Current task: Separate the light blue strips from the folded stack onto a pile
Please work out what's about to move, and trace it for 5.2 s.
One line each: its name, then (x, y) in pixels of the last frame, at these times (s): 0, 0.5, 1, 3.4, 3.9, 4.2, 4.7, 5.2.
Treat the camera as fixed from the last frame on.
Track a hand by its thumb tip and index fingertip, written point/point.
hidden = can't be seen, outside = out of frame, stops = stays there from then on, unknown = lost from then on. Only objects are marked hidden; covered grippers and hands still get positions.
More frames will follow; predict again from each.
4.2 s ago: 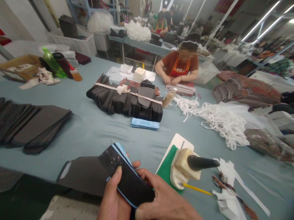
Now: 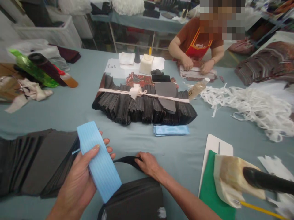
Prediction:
thick light blue strip stack: (99, 161) (144, 150) (140, 156) (150, 164) (130, 178) (121, 179) (118, 167) (104, 173)
thin light blue strip stack: hidden hidden hidden (179, 156) (167, 156) (161, 162) (172, 155) (168, 153)
black strip with white smudge: hidden hidden hidden (162, 142) (135, 158) (132, 166) (144, 153) (135, 160)
left hand: (104, 145)/(101, 135) (163, 155)/(149, 138) (152, 164)/(147, 148) unknown
right hand: (136, 161)/(135, 161) (144, 181)/(146, 142) (141, 185)/(140, 146) (163, 186)/(158, 168) (140, 217)/(142, 159) (134, 213)/(133, 165) (152, 171)/(148, 169) (151, 174)/(146, 155)

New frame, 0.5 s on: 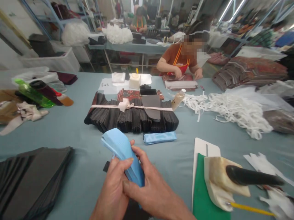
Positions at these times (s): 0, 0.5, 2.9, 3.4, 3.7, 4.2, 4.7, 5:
thick light blue strip stack: (124, 154) (121, 160) (127, 164) (112, 179) (104, 181) (99, 168) (88, 174) (82, 176)
thin light blue strip stack: hidden hidden (149, 155) (144, 158) (140, 163) (151, 157) (151, 157) (160, 160)
black strip with white smudge: hidden hidden (141, 146) (120, 163) (116, 171) (128, 158) (121, 166) (123, 174)
left hand: (135, 154)/(131, 144) (129, 164)/(130, 153) unknown
right hand: (122, 180)/(129, 148) (118, 183)/(124, 152) (131, 177)/(137, 169) (115, 211)/(125, 163) (111, 209)/(116, 169) (134, 174)/(131, 172) (135, 179)/(132, 162) (134, 186)/(141, 160)

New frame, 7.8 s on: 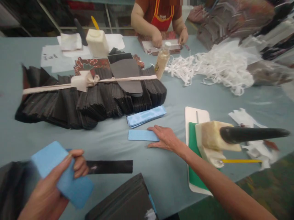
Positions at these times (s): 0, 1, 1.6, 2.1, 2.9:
thick light blue strip stack: (62, 172) (51, 203) outside outside outside
thin light blue strip stack: (144, 135) (145, 137) (150, 139) stops
left hand: (79, 155)/(80, 154) (72, 200)/(77, 179) outside unknown
right hand: (147, 147)/(148, 131) (148, 140)/(151, 132) (163, 176)/(164, 156) unknown

